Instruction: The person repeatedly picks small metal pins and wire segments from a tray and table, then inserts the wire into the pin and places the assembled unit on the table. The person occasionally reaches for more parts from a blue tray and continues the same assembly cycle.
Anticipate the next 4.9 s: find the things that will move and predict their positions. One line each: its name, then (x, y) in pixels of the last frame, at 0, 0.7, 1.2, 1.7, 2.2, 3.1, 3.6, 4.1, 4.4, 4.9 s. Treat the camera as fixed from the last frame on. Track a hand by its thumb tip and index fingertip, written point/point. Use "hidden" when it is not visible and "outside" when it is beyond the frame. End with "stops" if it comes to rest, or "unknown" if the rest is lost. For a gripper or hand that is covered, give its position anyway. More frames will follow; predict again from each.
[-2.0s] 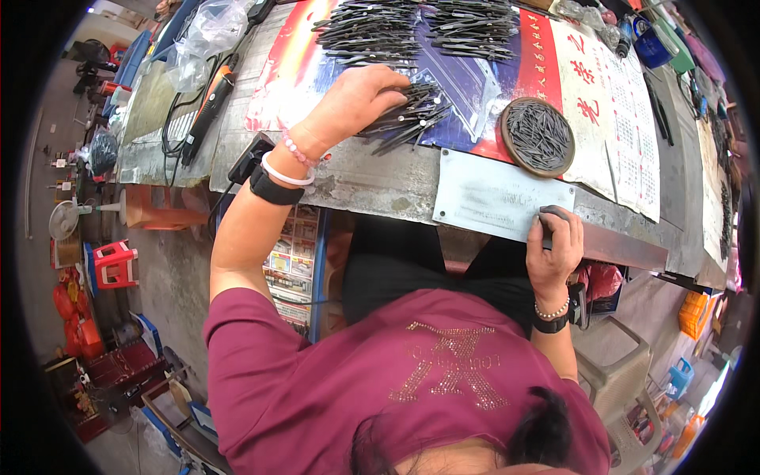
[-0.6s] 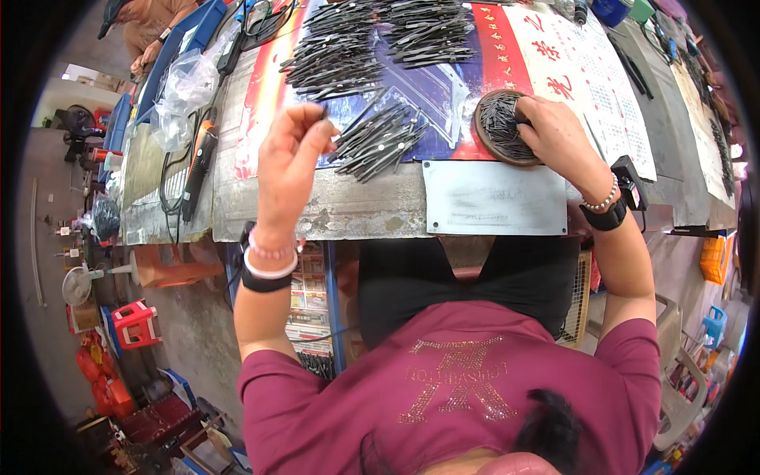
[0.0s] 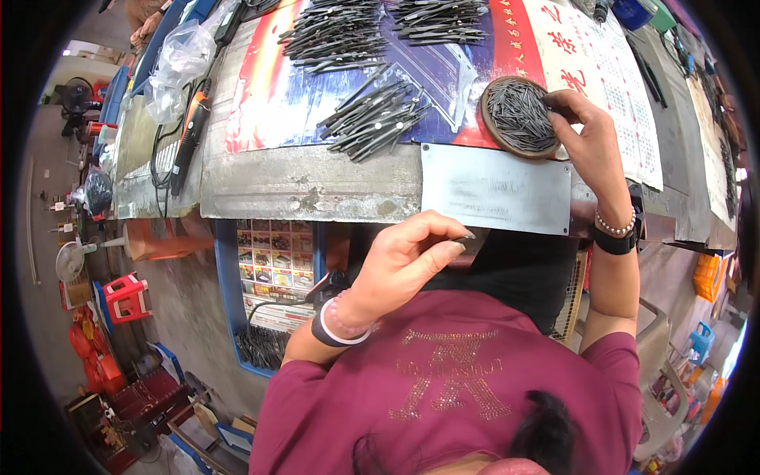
dark metal compass-like pin: (463, 237) (481, 228) (486, 226) (488, 240) (485, 240) (486, 256) (479, 253) (479, 249) (471, 250) (472, 246)
short gray wire segment: hidden (533, 166) (503, 228) (500, 235) (502, 232) hidden hidden hidden hidden hidden
left hand: (453, 249)/(463, 237) (475, 238)/(481, 225) (480, 234)/(485, 221) (482, 249)/(484, 239) (477, 250)/(480, 239) (472, 265)/(479, 246) (470, 264)/(469, 251) (466, 260)/(470, 250) (465, 259)/(465, 249) (465, 255)/(465, 245)
right hand: (555, 115)/(550, 101) (542, 172)/(535, 153) (515, 236)/(504, 209) (508, 240)/(496, 211) (514, 219)/(511, 224) (495, 239)/(503, 244) (503, 234)/(518, 239) (500, 222)/(507, 232) (488, 222)/(495, 234) (486, 220)/(494, 234)

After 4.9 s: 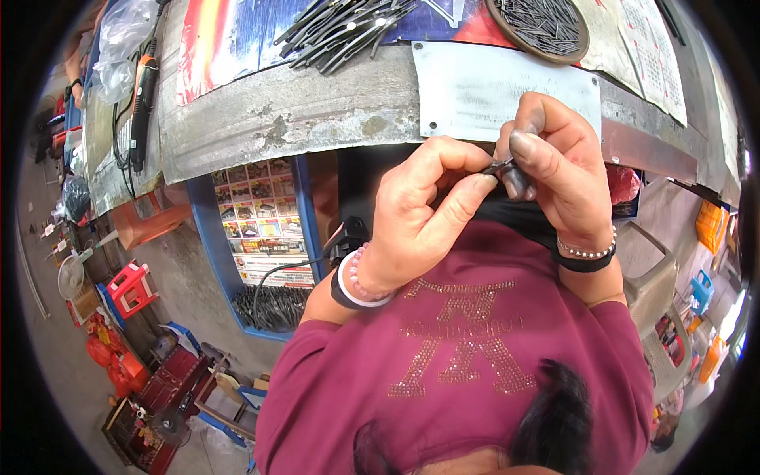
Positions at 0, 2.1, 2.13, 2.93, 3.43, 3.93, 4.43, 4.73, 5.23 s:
dark metal compass-like pin: (494, 169) (510, 202) (510, 202) outside hidden hidden hidden hidden hidden
dark metal compass-like pin: hidden hidden hidden hidden outside (401, 122) (465, 156) (471, 167) (448, 136)
left hand: (485, 182)/(484, 168) (494, 214)/(498, 196) (493, 214)/(496, 194) outside (294, 4)/(283, 3) (396, 153)/(395, 112) (459, 186)/(467, 154) (473, 189)/(479, 167) (450, 160)/(457, 147)
right hand: (514, 134)/(523, 152) (527, 181)/(534, 196) (523, 180)/(530, 196) (516, 110)/(526, 121) (567, 50)/(573, 42) (537, 22)/(539, 20) (545, 6)/(555, 4) outside unknown

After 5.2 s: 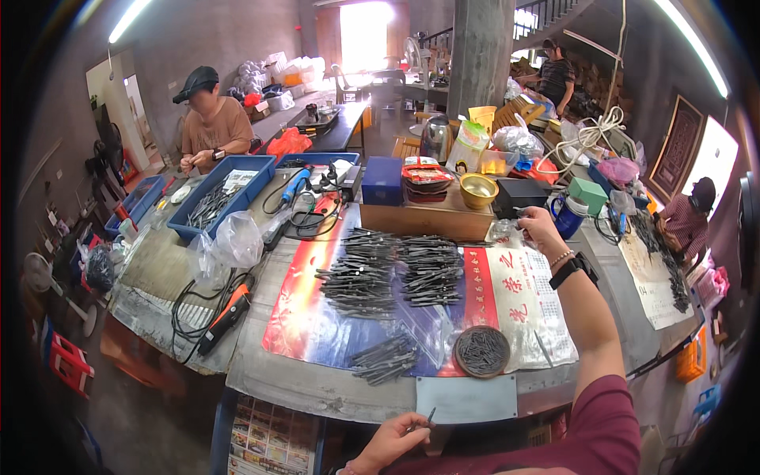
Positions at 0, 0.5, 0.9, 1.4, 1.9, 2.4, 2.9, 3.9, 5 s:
dark metal compass-like pin: (427, 419) (426, 425) (430, 421) (448, 435) (451, 449) (454, 451) (452, 450) (451, 449) (452, 469)
short gray wire segment: hidden hidden hidden (463, 415) (470, 436) (471, 440) (472, 437) (473, 435) (470, 459)
left hand: (428, 431)/(432, 424) (425, 436)/(432, 429) (427, 430)/(430, 429) (449, 444)/(448, 438) (448, 457)/(449, 450) (451, 459)/(452, 450) (447, 458)/(451, 449) (450, 456)/(450, 447) (451, 474)/(452, 469)
right hand: (518, 222)/(518, 221) (487, 207)/(487, 205) (496, 249)/(489, 244) (468, 399)/(465, 402) (478, 435)/(471, 429) (476, 437)/(481, 422) (478, 433)/(478, 420) (479, 432)/(481, 419) (475, 457)/(472, 447)

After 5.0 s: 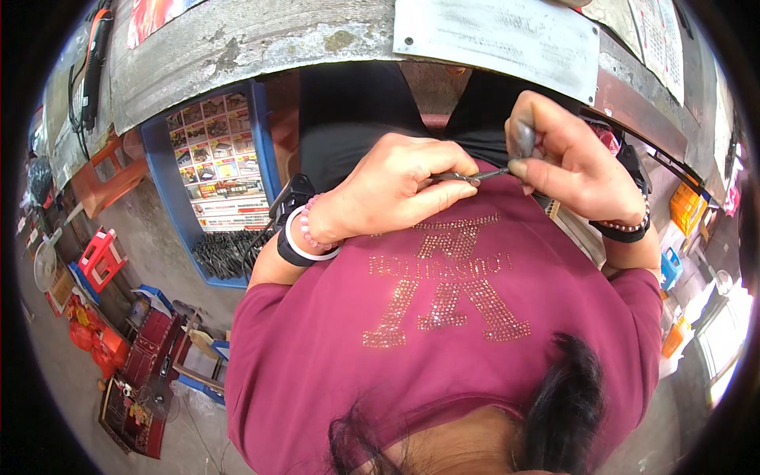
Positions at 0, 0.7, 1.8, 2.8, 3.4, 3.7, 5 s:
dark metal compass-like pin: (468, 177) (463, 123) (451, 68) (492, 126) (489, 130) (481, 137) (453, 134)
left hand: (466, 188)/(469, 178) (466, 131)/(463, 112) (458, 82)/(466, 86) (488, 145)/(480, 134) (483, 147)/(477, 134) (475, 146)/(475, 135) (459, 153)/(449, 142)
right hand: (517, 170)/(514, 144) (485, 116)/(480, 96) (474, 84)/(472, 81) (547, 65)/(540, 82) (533, 78)/(535, 92) (516, 88)/(525, 106) (490, 112)/(496, 120)

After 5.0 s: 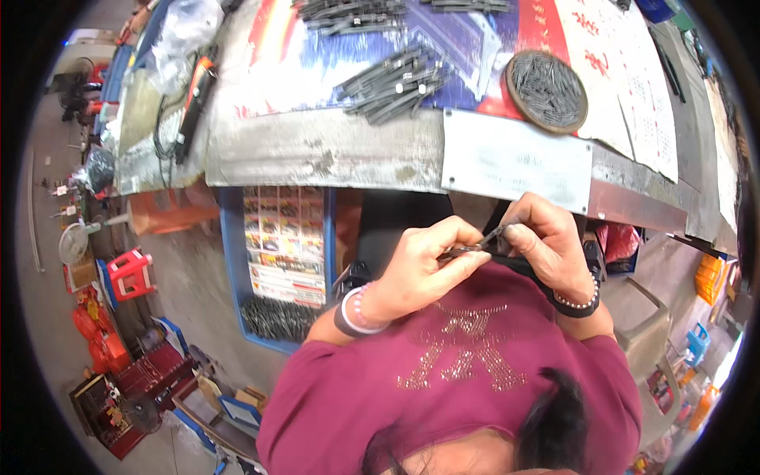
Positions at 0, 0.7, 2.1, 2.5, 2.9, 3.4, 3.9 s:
dark metal compass-like pin: (477, 246) (355, 59) hidden hidden hidden hidden hidden
dark two-pronged metal pins: hidden hidden (489, 215) (487, 206) (496, 214) (489, 219) (487, 241)
short gray wire segment: hidden hidden hidden (545, 175) (549, 207) (541, 214) (528, 237)
left hand: (481, 259)/(475, 252) (368, 69)/(358, 63) (493, 232)/(496, 221) (493, 219)/(494, 209) (500, 226)/(502, 214) (493, 230)/(494, 219) (487, 249)/(488, 241)
right hand: (503, 230)/(508, 235) (519, 187)/(525, 186) (562, 79)/(564, 73) (556, 181)/(549, 170) (562, 207)/(564, 192) (555, 210)/(562, 190) (544, 238)/(543, 226)

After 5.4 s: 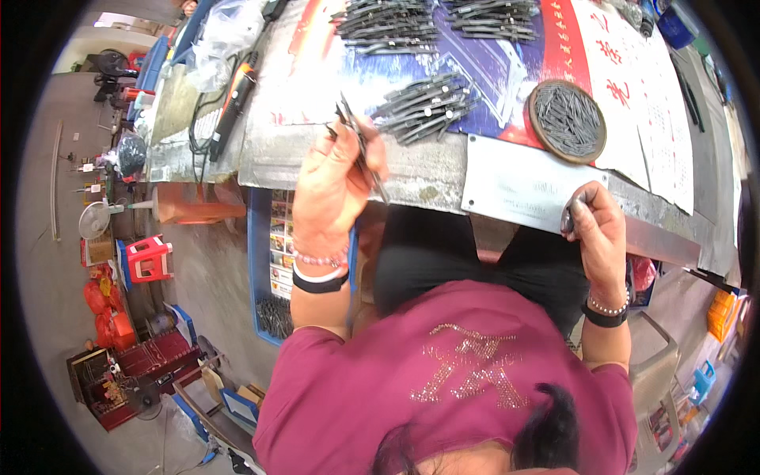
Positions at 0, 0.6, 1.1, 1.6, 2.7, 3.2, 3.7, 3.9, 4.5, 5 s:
dark two-pronged metal pins: (356, 140) (401, 70) hidden hidden hidden hidden hidden hidden hidden hidden
dark two-pronged metal pins: hidden hidden (360, 67) (446, 222) (500, 248) (499, 252) (495, 254) (493, 256) stops
short gray wire segment: hidden hidden hidden hidden (561, 240) (557, 260) (552, 264) (546, 265) stops
left hand: (335, 127)/(365, 130) (407, 83)/(400, 70) (378, 74)/(367, 74) (447, 236)/(442, 225) (499, 264)/(500, 254) (497, 266)/(500, 257) (493, 262)/(500, 252) (489, 260)/(496, 252) stops
right hand: (574, 202)/(572, 205) (555, 217)/(560, 216) (593, 172)/(597, 167) (572, 120)/(575, 120) (570, 242)/(562, 233) (570, 262)/(571, 245) (565, 267)/(569, 247) (560, 267)/(564, 248) (555, 265)/(559, 244) (554, 261)/(576, 242)

